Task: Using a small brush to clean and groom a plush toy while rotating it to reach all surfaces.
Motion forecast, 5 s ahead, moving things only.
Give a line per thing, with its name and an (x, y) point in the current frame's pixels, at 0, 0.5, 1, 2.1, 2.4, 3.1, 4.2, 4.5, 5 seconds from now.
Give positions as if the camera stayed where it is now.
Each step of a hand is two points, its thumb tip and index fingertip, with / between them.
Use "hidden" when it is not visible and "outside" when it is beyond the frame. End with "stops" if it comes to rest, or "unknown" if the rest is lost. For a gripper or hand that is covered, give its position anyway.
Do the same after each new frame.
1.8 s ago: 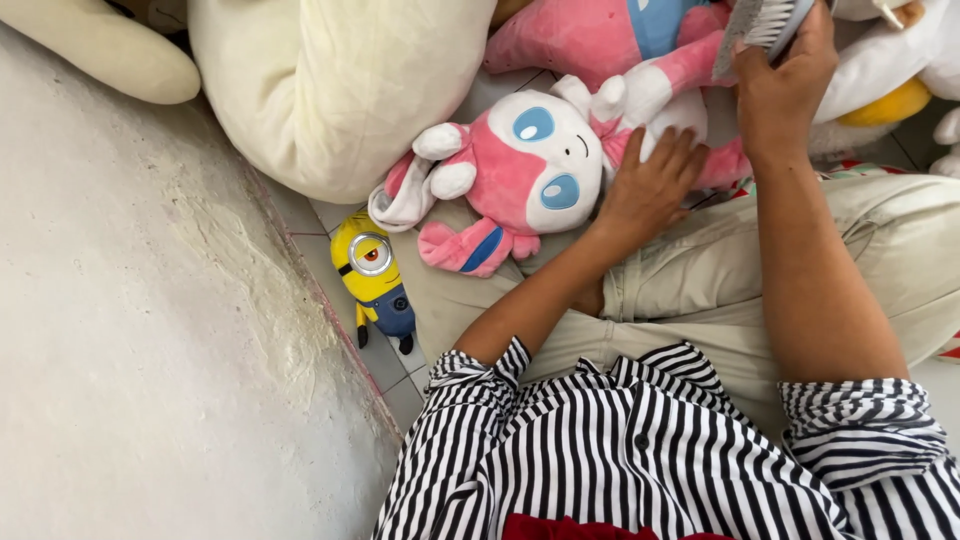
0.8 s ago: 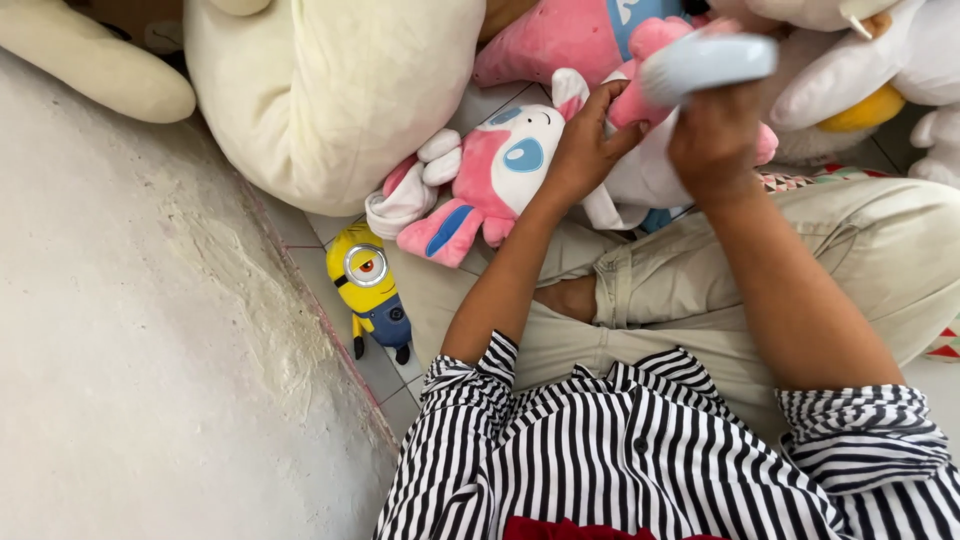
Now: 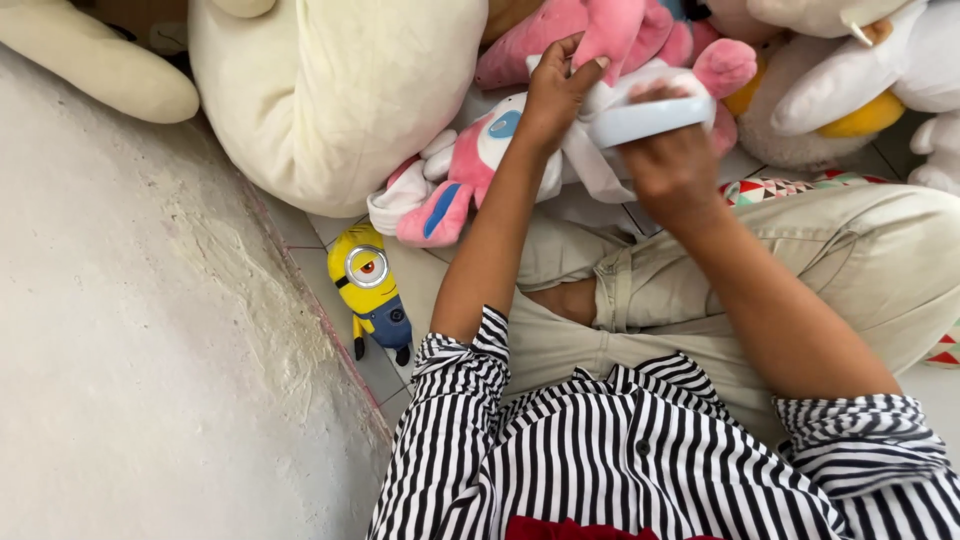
pink and white Sylveon plush toy: (578, 143) (572, 144) (572, 139) (558, 128) (558, 129) (556, 130) (566, 135) stops
small pale blue scrub brush: (651, 120) (728, 75) (727, 73) (714, 49) (608, 141) (699, 49) (678, 97) (625, 148) (635, 117)
left hand: (601, 63)/(593, 40) (646, 95)/(637, 53) (622, 196)/(603, 186) (543, 142)/(553, 146) (534, 144)/(544, 154) (565, 155)/(579, 162) (590, 162)/(573, 150) (585, 164)/(580, 153) (603, 169)/(592, 153)
right hand: (620, 140)/(613, 109) (710, 110)/(705, 82) (711, 111)/(704, 80) (687, 80)/(682, 30) (585, 143)/(577, 133) (688, 88)/(672, 59) (662, 132)/(644, 113) (618, 185)/(599, 171) (626, 152)/(605, 129)

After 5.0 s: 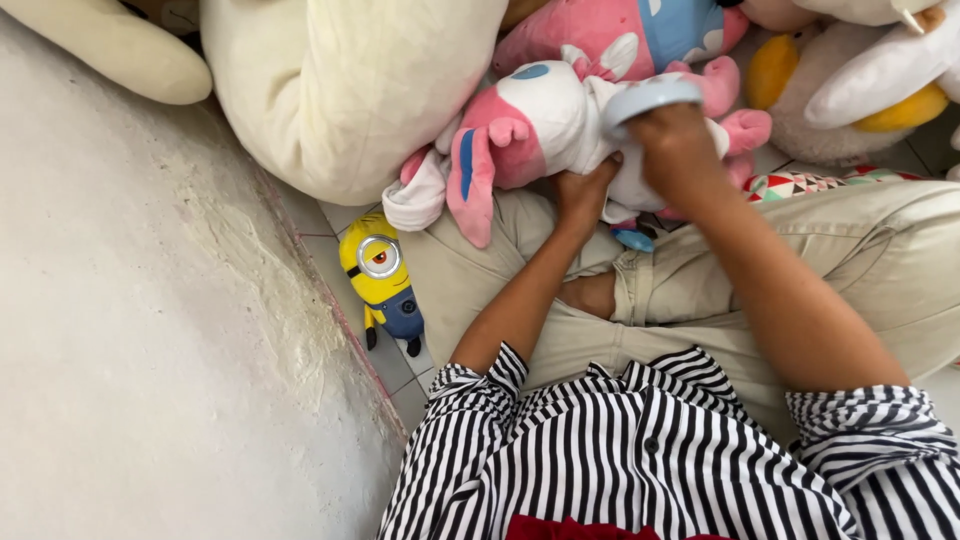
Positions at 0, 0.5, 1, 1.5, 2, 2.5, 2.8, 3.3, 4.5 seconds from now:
pink and white Sylveon plush toy: (579, 126) (579, 128) (579, 132) (579, 132) (595, 120) (611, 121) (625, 112) (618, 135) (613, 112)
small pale blue scrub brush: (650, 105) (654, 95) (731, 66) (718, 73) (761, 30) (626, 166) (725, 53) (690, 128) (734, 6)
left hand: (615, 160)/(603, 144) (611, 161)/(596, 147) (564, 147)/(573, 141) (494, 153)/(522, 150) (514, 170)/(517, 177) (529, 188)/(529, 176) (537, 191)/(534, 167) (571, 203)/(540, 149) (570, 205)/(548, 161)
right hand: (640, 141)/(618, 117) (655, 134)/(635, 106) (734, 99)/(737, 65) (721, 105)/(718, 84) (747, 71)/(759, 31) (584, 193)/(586, 158) (699, 79)/(698, 60) (666, 138)/(673, 116) (703, 30)/outside

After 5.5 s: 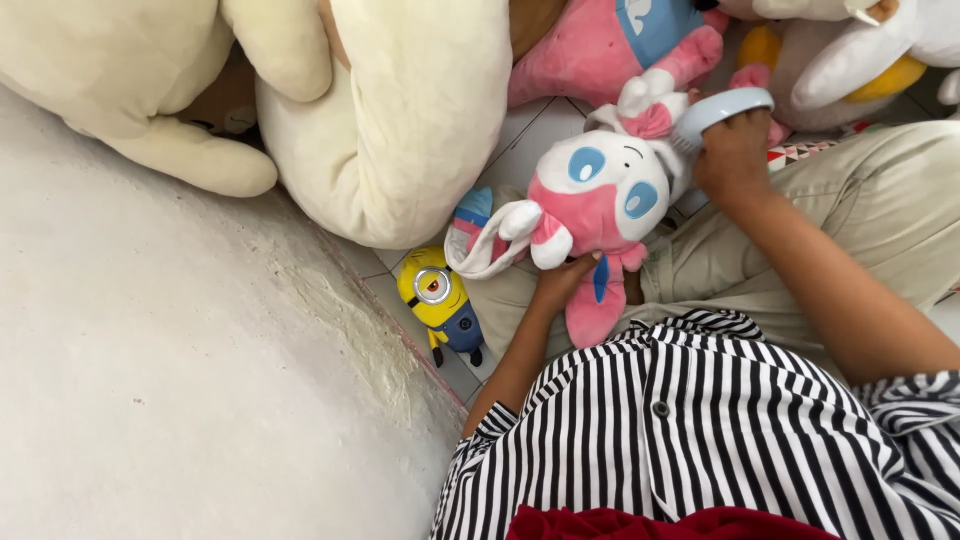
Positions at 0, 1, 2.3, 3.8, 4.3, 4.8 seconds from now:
small pale blue scrub brush: (717, 114) (685, 124) (666, 168) (700, 115) stops
left hand: (601, 252)/(584, 238) (603, 249)/(583, 229) (597, 227)/(588, 208) (601, 249)/(578, 205) (548, 289)/(537, 257) (554, 236)/(557, 219)
right hand: (697, 134)/(690, 98) (663, 126)/(649, 112) (655, 188)/(635, 163) (673, 123)/(668, 90) stops

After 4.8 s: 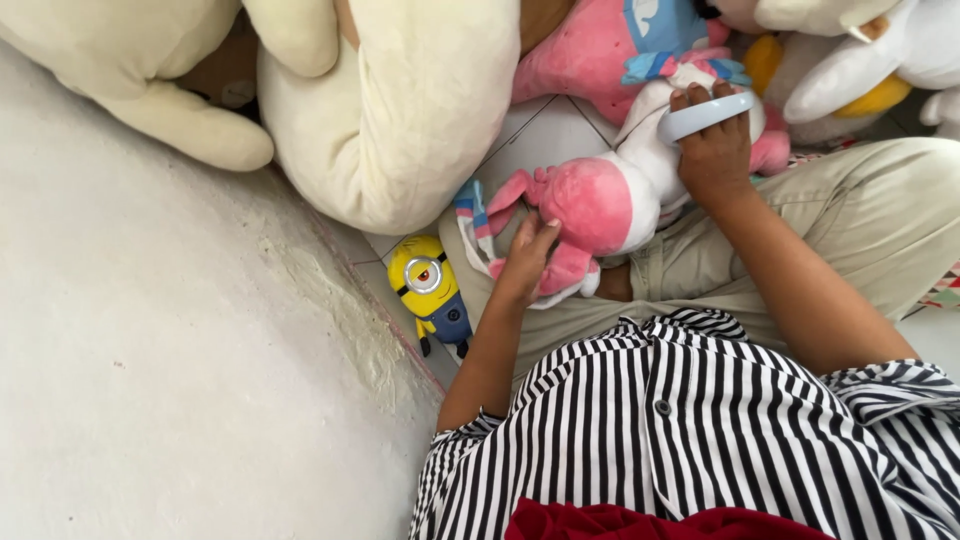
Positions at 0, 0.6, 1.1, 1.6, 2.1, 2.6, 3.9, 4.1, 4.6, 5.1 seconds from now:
pink and white Sylveon plush toy: (633, 177) (640, 176) (644, 158) (638, 160) (636, 163) (634, 166) (633, 154) stops
small pale blue scrub brush: (705, 117) (714, 119) (730, 102) (715, 102) (698, 101) (686, 103) (603, 189) (694, 94) (674, 112) (679, 125)
left hand: (554, 225)/(558, 209) (593, 208)/(578, 210) (584, 209)/(551, 189) (600, 218)/(559, 197) (597, 222)/(558, 201) (597, 224)/(557, 204) (602, 228)/(566, 201) (613, 229)/(573, 194) (598, 234)/(560, 198) (603, 231)/(562, 194)
right hand: (677, 122)/(675, 90) (685, 123)/(683, 91) (713, 132)/(712, 63) (690, 109)/(668, 83) (670, 105)/(653, 89) (661, 106)/(645, 90) (617, 172)/(600, 156) (678, 112)/(661, 95) (659, 128)/(652, 120) (695, 114)/(681, 72)

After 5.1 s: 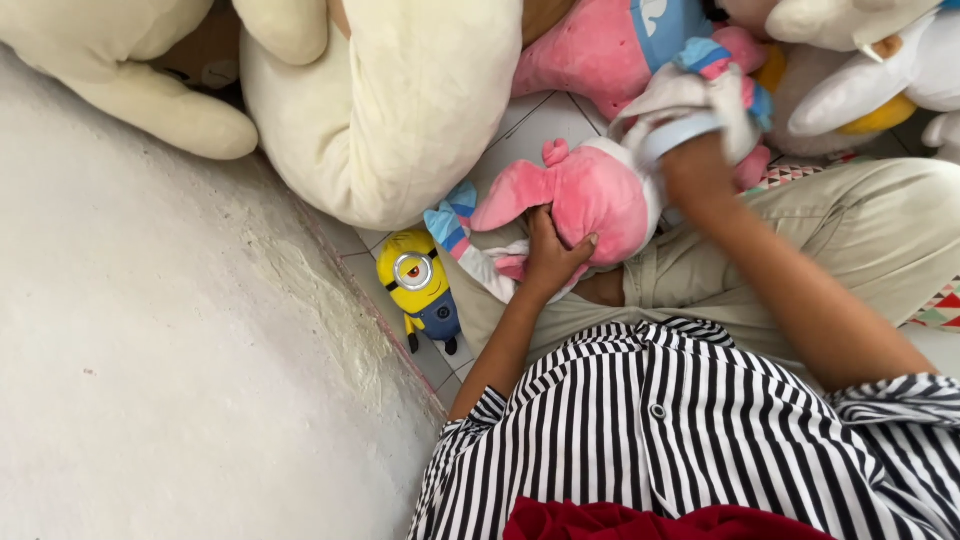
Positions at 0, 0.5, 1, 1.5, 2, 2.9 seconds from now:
small pale blue scrub brush: (678, 137) (657, 145) (653, 147) (644, 162) (608, 199) (602, 184)
left hand: (599, 242)/(558, 202) (596, 237)/(552, 201) (594, 237)/(551, 202) (595, 230)/(547, 203) (593, 234)/(543, 190) (596, 234)/(556, 197)
right hand: (694, 126)/(682, 84) (682, 117)/(665, 84) (675, 137)/(675, 121) (640, 190)/(640, 179) (620, 181)/(617, 181) (622, 184)/(617, 172)

